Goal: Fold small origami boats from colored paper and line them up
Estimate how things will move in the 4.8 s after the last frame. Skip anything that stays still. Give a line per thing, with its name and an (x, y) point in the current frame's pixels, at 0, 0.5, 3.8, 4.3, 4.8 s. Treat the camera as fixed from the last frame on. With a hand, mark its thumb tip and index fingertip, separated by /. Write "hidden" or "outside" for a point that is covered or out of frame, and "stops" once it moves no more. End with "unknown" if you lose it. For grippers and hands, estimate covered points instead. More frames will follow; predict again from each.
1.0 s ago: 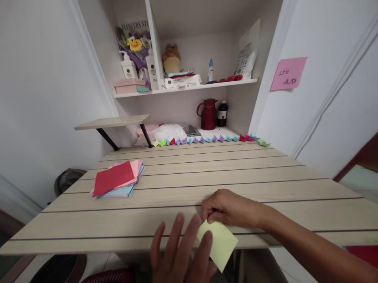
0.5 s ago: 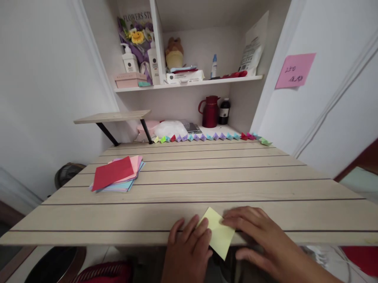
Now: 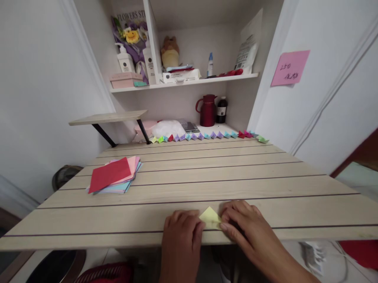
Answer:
yellow origami paper: (210, 219) (210, 219) (219, 256) (218, 257) (222, 225)
left hand: (199, 225)/(204, 226) (195, 215)/(196, 212) unknown
right hand: (221, 224)/(222, 229) (221, 218)/(214, 206) (225, 240)/(211, 234) (221, 245)/(208, 240) (211, 230)/(205, 213)

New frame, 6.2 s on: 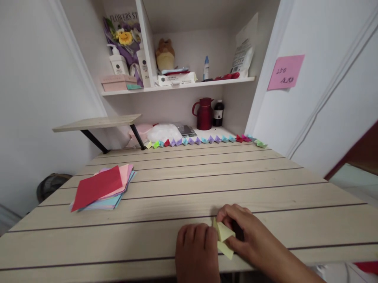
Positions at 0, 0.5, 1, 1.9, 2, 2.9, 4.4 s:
yellow origami paper: (223, 238) (225, 239) (226, 244) (222, 253) (221, 254) (220, 253) (222, 259)
left hand: (208, 235)/(215, 236) (215, 242)/(219, 235) (221, 248)/(223, 241) (221, 273)/(221, 254) (219, 275)/(221, 257) (211, 253)/(216, 251) (212, 265)/(215, 242)
right hand: (237, 241)/(220, 228) (237, 246)/(222, 235) (232, 238)/(215, 224) (240, 277)/(225, 249) (237, 274)/(225, 252) (228, 247)/(226, 250) (230, 273)/(213, 240)

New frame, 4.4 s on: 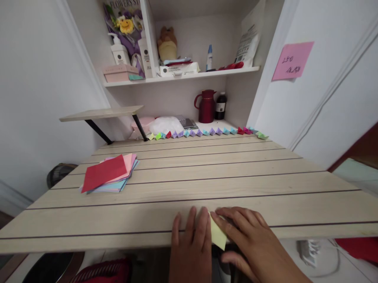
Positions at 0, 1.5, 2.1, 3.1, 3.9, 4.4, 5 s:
yellow origami paper: (217, 233) (216, 232) (214, 232) (211, 221) (209, 220) (208, 225) (206, 232)
left hand: (208, 238)/(212, 219) (208, 221)/(208, 224) (195, 214)/(205, 207) (202, 221)/(203, 227) (200, 221)/(208, 210) (204, 239)/(210, 218) (201, 252)/(211, 235)
right hand: (224, 244)/(210, 217) (243, 251)/(234, 226) (231, 242)/(214, 228) (218, 219)/(217, 224) (215, 214)/(218, 216) (223, 248)/(210, 219) (221, 248)/(211, 239)

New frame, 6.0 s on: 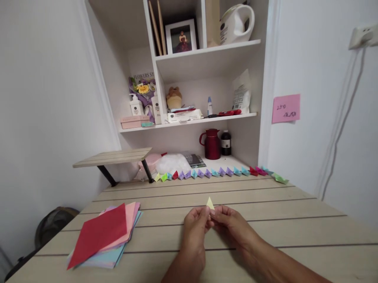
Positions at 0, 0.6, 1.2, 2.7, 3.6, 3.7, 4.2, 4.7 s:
yellow origami paper: (210, 204) (208, 209) (212, 214) (213, 222) (209, 216) (211, 216) (211, 215) (215, 207)
left hand: (210, 207)/(210, 214) (203, 205)/(205, 221) (206, 206)/(205, 230) (213, 215)/(218, 218) (208, 211)/(215, 220) (211, 212)/(216, 223) (210, 211)/(214, 220) (206, 208)/(214, 213)
right hand: (210, 212)/(213, 218) (219, 203)/(214, 211) (215, 212)/(208, 207) (217, 220)/(209, 217) (212, 217)/(217, 233) (211, 220)/(218, 233) (213, 214)/(219, 231) (218, 209)/(219, 223)

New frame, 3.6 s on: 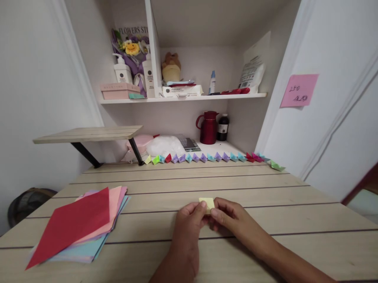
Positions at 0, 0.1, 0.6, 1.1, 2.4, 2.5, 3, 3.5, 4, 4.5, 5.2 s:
yellow origami paper: (207, 204) (208, 205) (210, 203) (215, 195) (211, 211) (211, 211) (211, 210) (211, 210) (212, 210) (213, 213) (213, 214)
left hand: (206, 199)/(213, 208) (210, 201)/(214, 212) (210, 200)/(212, 209) (205, 197)/(212, 201) (210, 204)/(209, 211) (209, 204)/(209, 210) (203, 207)/(205, 207) (204, 209)/(207, 212) (206, 208)/(208, 207) (207, 210)/(210, 213) (205, 211)/(208, 213)
right hand: (211, 207)/(215, 222) (209, 209)/(215, 223) (213, 203)/(217, 221) (219, 198)/(219, 213) (214, 206)/(214, 213) (214, 206)/(214, 213) (214, 206)/(217, 213) (216, 206)/(211, 202) (218, 206)/(216, 210) (218, 208)/(215, 213) (218, 209)/(216, 213)

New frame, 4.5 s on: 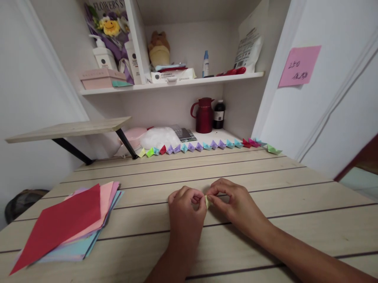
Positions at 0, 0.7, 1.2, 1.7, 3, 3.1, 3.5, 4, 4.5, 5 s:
left hand: (200, 199)/(204, 202) (199, 200)/(202, 202) (192, 195)/(194, 197) (193, 200)/(196, 201) (197, 200)/(200, 201) (197, 200)/(200, 201) (196, 199)/(199, 199) (203, 201)/(206, 198) (198, 202)/(213, 201) (199, 204)/(210, 203)
right hand: (212, 196)/(209, 201) (212, 198)/(210, 202) (212, 192)/(209, 196) (208, 196)/(206, 192) (214, 202)/(206, 200) (213, 203)/(206, 201) (213, 202)/(208, 200) (213, 202)/(210, 200) stops

